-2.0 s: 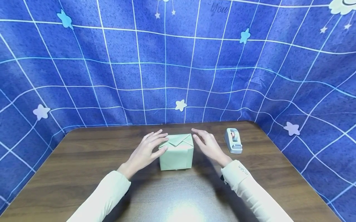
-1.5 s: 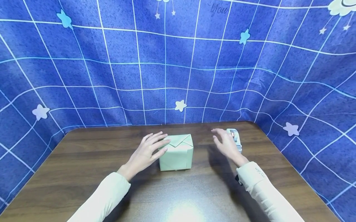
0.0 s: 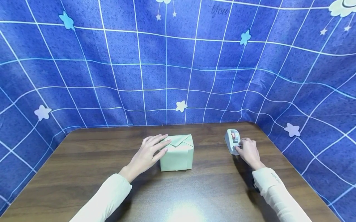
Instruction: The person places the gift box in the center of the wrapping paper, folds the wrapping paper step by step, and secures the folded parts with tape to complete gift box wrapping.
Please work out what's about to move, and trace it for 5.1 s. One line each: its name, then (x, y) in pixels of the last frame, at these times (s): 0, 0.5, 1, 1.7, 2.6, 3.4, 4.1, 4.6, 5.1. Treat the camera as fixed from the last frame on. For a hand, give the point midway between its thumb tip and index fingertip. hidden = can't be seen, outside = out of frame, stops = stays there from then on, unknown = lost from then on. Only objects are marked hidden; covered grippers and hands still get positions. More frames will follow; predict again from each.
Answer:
small strip of clear tape: hidden hidden hidden (237, 142) (238, 145) (238, 148) (238, 149) stops
right hand: (234, 146) (234, 146) (234, 145) (236, 143) (238, 144) (236, 150) (236, 153) (236, 152) (242, 153)

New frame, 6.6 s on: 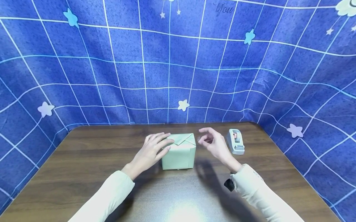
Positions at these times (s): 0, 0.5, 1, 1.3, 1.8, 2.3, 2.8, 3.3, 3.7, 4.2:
small strip of clear tape: (198, 142) (192, 139) (183, 143) (180, 144) stops
right hand: (195, 136) (189, 138) (180, 144) (177, 146) (176, 144) (176, 145) (176, 145) (176, 143) (175, 144) (175, 145)

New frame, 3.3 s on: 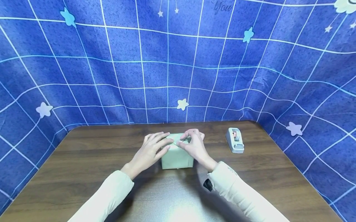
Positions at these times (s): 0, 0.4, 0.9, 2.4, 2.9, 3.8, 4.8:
right hand: (175, 142) (174, 144) (174, 145) (177, 148) (185, 134) (181, 145) (184, 139)

